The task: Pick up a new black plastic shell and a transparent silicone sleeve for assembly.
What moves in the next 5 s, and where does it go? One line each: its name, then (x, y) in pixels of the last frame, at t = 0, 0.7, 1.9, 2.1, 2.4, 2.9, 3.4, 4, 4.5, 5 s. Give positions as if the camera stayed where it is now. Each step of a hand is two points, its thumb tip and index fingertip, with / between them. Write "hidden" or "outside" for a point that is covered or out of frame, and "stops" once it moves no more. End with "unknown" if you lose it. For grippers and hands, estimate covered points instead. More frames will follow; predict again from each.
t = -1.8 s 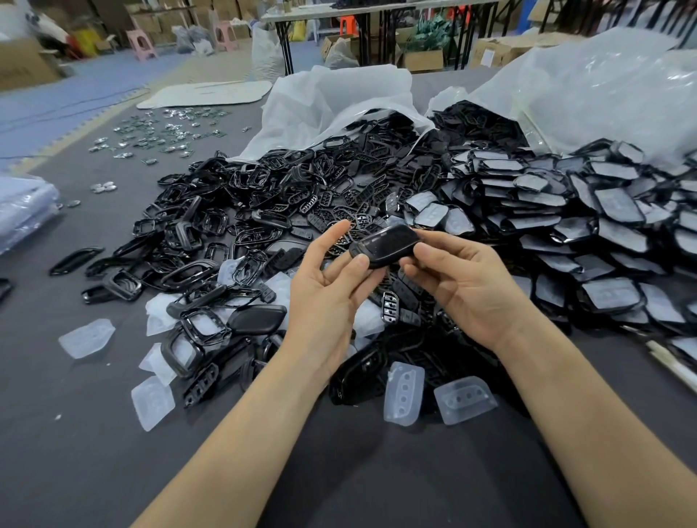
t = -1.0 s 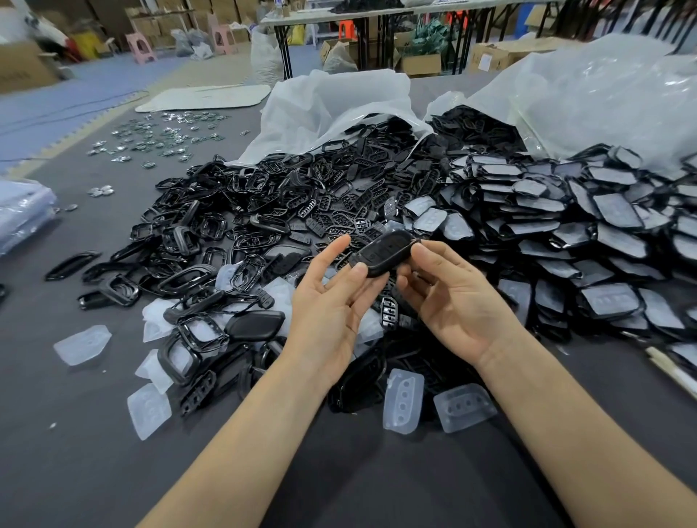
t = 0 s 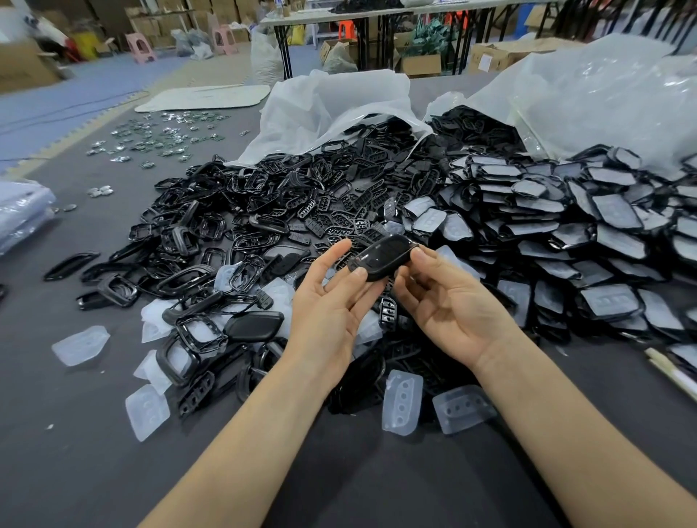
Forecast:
black key fob shell with fitted silicone sleeve: (382, 257) (383, 255) (391, 247) (393, 248) (379, 258) (376, 263) (374, 263) (373, 261) (364, 262) (358, 279)
left hand: (364, 272)/(357, 240) (365, 268)/(358, 237) (367, 265)/(370, 238) (369, 267)/(374, 241) (355, 251)/(367, 251) (348, 246)/(369, 249) (350, 245)/(367, 255) (346, 248)/(361, 254) (343, 248)/(353, 247) (352, 263)/(345, 267)
right hand: (410, 254)/(406, 247) (413, 246)/(395, 253) (425, 238)/(400, 241) (426, 239)/(402, 244) (401, 264)/(399, 259) (394, 268)/(395, 269) (394, 268)/(394, 269) (404, 255)/(383, 263) (374, 287)/(378, 273) (366, 288)/(370, 282)

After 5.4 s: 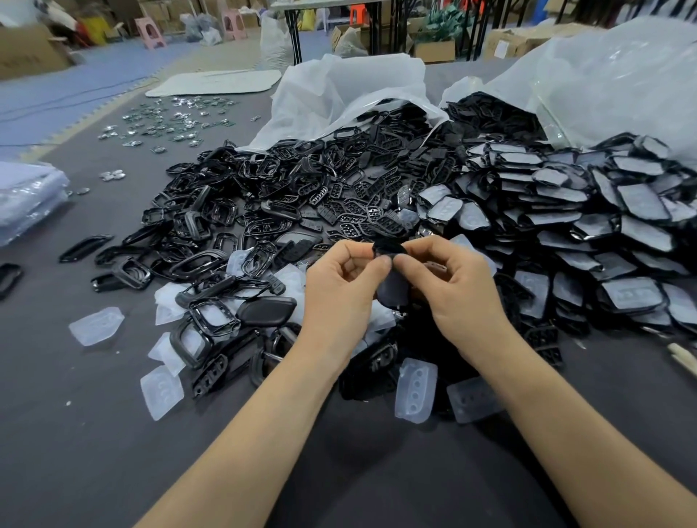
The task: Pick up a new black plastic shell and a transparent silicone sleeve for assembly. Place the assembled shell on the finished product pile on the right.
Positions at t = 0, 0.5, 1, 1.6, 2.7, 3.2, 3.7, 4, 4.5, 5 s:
black key fob shell with fitted silicone sleeve: (391, 277) (408, 271) (607, 259) hidden hidden hidden hidden hidden hidden hidden
glossy black plastic shell frame: hidden hidden hidden hidden hidden (278, 374) (278, 374) (278, 374) (286, 378) (439, 269)
small black plastic insert: hidden hidden hidden hidden (408, 266) (438, 261) (440, 264) (436, 262) (434, 265) (459, 252)
left hand: (385, 260)/(385, 259) (408, 281)/(412, 240) (361, 276)/(356, 243) (364, 283)/(373, 253) (379, 263)/(394, 245) (292, 253)/(295, 238) (314, 227)/(319, 209) (263, 286)/(271, 277) (289, 371)/(295, 363) (405, 279)/(425, 260)
right hand: (391, 258)/(393, 257) (410, 247)/(413, 253) (610, 227)/(607, 236) outside (410, 277)/(409, 271) (431, 260)/(429, 269) (427, 266)/(422, 248) (426, 266)/(419, 242) (426, 268)/(419, 245) (459, 234)/(454, 252)

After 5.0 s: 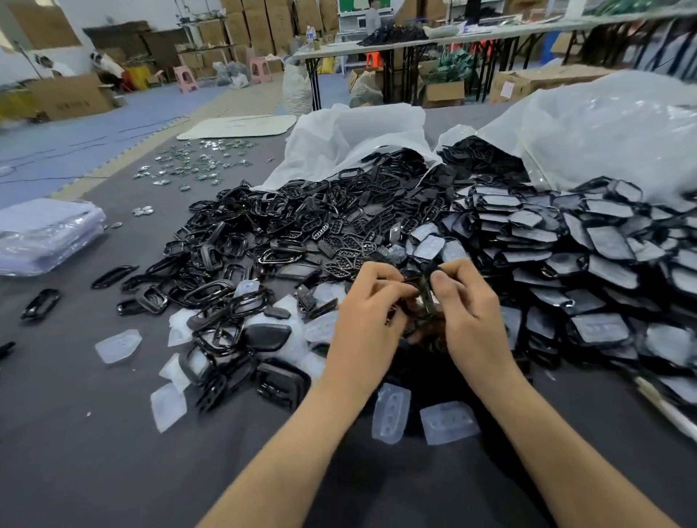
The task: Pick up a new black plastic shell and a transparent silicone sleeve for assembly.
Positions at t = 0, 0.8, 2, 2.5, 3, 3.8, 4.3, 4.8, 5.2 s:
glossy black plastic shell frame: (418, 302) (407, 294) (398, 291) (399, 294) (395, 295) (397, 293) (395, 293) (393, 289) (400, 280)
small black plastic insert: (431, 287) (418, 280) (417, 274) hidden hidden hidden hidden hidden hidden
left hand: (389, 310)/(406, 293) (417, 297)/(421, 263) (392, 280)/(396, 273) (381, 270)/(384, 287) (376, 265)/(377, 290) (382, 271)/(386, 292) (370, 267)/(376, 294) (368, 267)/(388, 280) (378, 274)/(395, 275)
right hand: (431, 272)/(427, 287) (425, 285)/(416, 275) (422, 284)/(421, 277) (418, 287)/(407, 288) (422, 283)/(400, 291) (396, 311)/(399, 304) (407, 312)/(398, 297) (413, 304)/(392, 290) (426, 290)/(424, 266)

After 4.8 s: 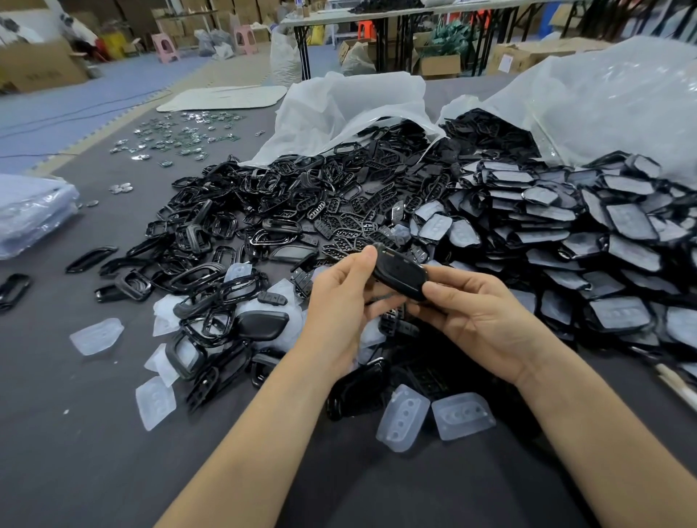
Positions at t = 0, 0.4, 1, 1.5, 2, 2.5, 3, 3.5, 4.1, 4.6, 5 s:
glossy black plastic shell frame: (400, 273) (407, 263) (411, 263) (387, 267) (348, 261) (349, 262) (392, 277) (417, 288) (382, 278) (385, 270) (384, 268)
transparent silicone sleeve: hidden hidden hidden hidden (444, 278) (432, 278) (455, 268) (444, 276) (458, 254) (453, 261) (436, 269)
left hand: (372, 249)/(394, 264) (383, 256)/(403, 258) (380, 258)/(401, 258) (390, 271)/(396, 272) (350, 261)/(354, 260) (351, 260)/(355, 259) (392, 275)/(402, 266) (417, 287)/(436, 264) (385, 275)/(397, 255) (384, 268)/(397, 254) (379, 264)/(397, 254)
right hand: (424, 290)/(400, 274) (438, 274)/(434, 247) (434, 272)/(429, 261) (419, 282)/(407, 277) (478, 262)/(461, 259) (435, 290)/(431, 285) (463, 254)/(455, 253) (441, 265)/(429, 267) (481, 244)/(474, 236) (465, 250)/(461, 244) (464, 261)/(443, 254)

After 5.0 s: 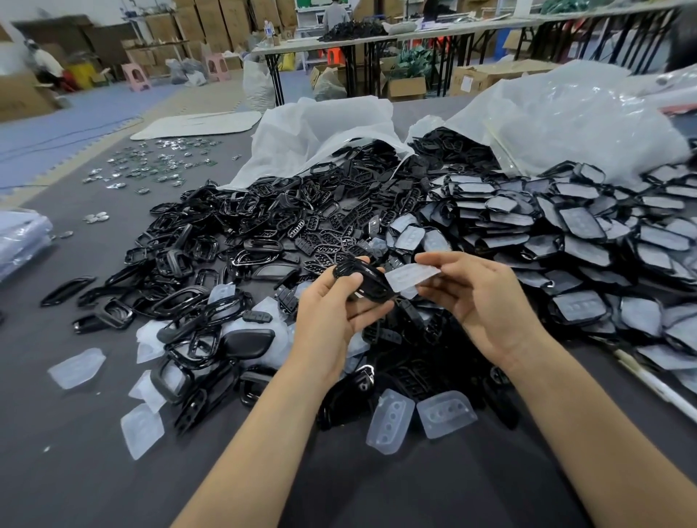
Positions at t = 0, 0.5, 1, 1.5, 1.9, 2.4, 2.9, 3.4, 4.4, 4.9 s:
glossy black plastic shell frame: (364, 279) (356, 279) (361, 281) (369, 287) (379, 288) (381, 285) (388, 292) (405, 290) (381, 295) (380, 294)
transparent silicone sleeve: (412, 277) (412, 259) (409, 266) (407, 274) (401, 287) (429, 276) (430, 301) (448, 290) (440, 277) (392, 287)
left hand: (359, 276)/(374, 265) (351, 272)/(366, 265) (354, 278)/(367, 271) (368, 283)/(370, 271) (383, 289)/(376, 278) (376, 292)/(393, 273) (384, 296)/(402, 276) (392, 294)/(406, 286) (385, 291)/(398, 278) (398, 283)/(402, 274)
right hand: (437, 267)/(416, 262) (420, 263)/(423, 257) (416, 267)/(425, 272) (416, 268)/(423, 265) (409, 274)/(413, 275) (438, 266)/(439, 253) (404, 279)/(405, 284) (412, 279)/(417, 288) (433, 269)/(435, 255) (403, 284)/(407, 277)

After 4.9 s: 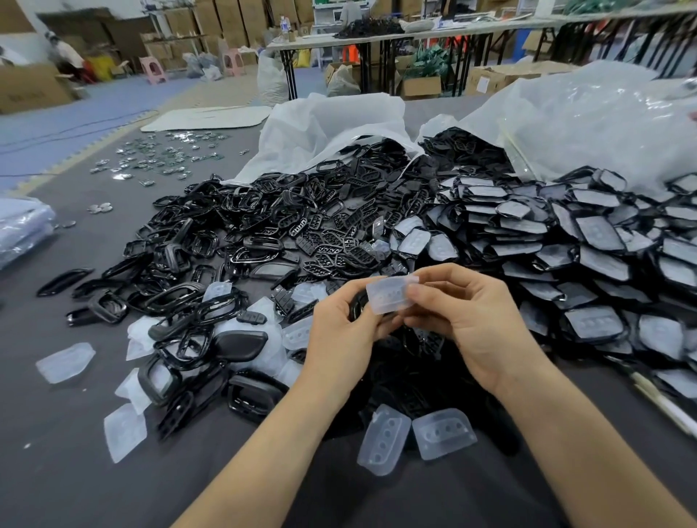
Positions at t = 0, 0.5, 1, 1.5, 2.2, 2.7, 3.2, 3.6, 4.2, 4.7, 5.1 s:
glossy black plastic shell frame: (379, 300) (385, 301) (394, 306) (397, 305) (402, 309) (397, 313) (398, 316) (399, 311) (399, 305) (394, 307) (392, 309)
transparent silicone sleeve: (392, 294) (399, 300) (399, 302) (398, 303) (403, 309) (400, 313) (400, 316) (401, 311) (399, 306) (396, 307) (394, 310)
left hand: (398, 290)/(403, 280) (400, 308)/(406, 280) (374, 320)/(411, 284) (387, 305)/(412, 281) (389, 309)/(420, 287) (398, 302)/(417, 295) (398, 303)/(417, 293) (393, 297)/(417, 289) (380, 301)/(412, 289) (367, 296)/(408, 289) (388, 293)/(401, 295)

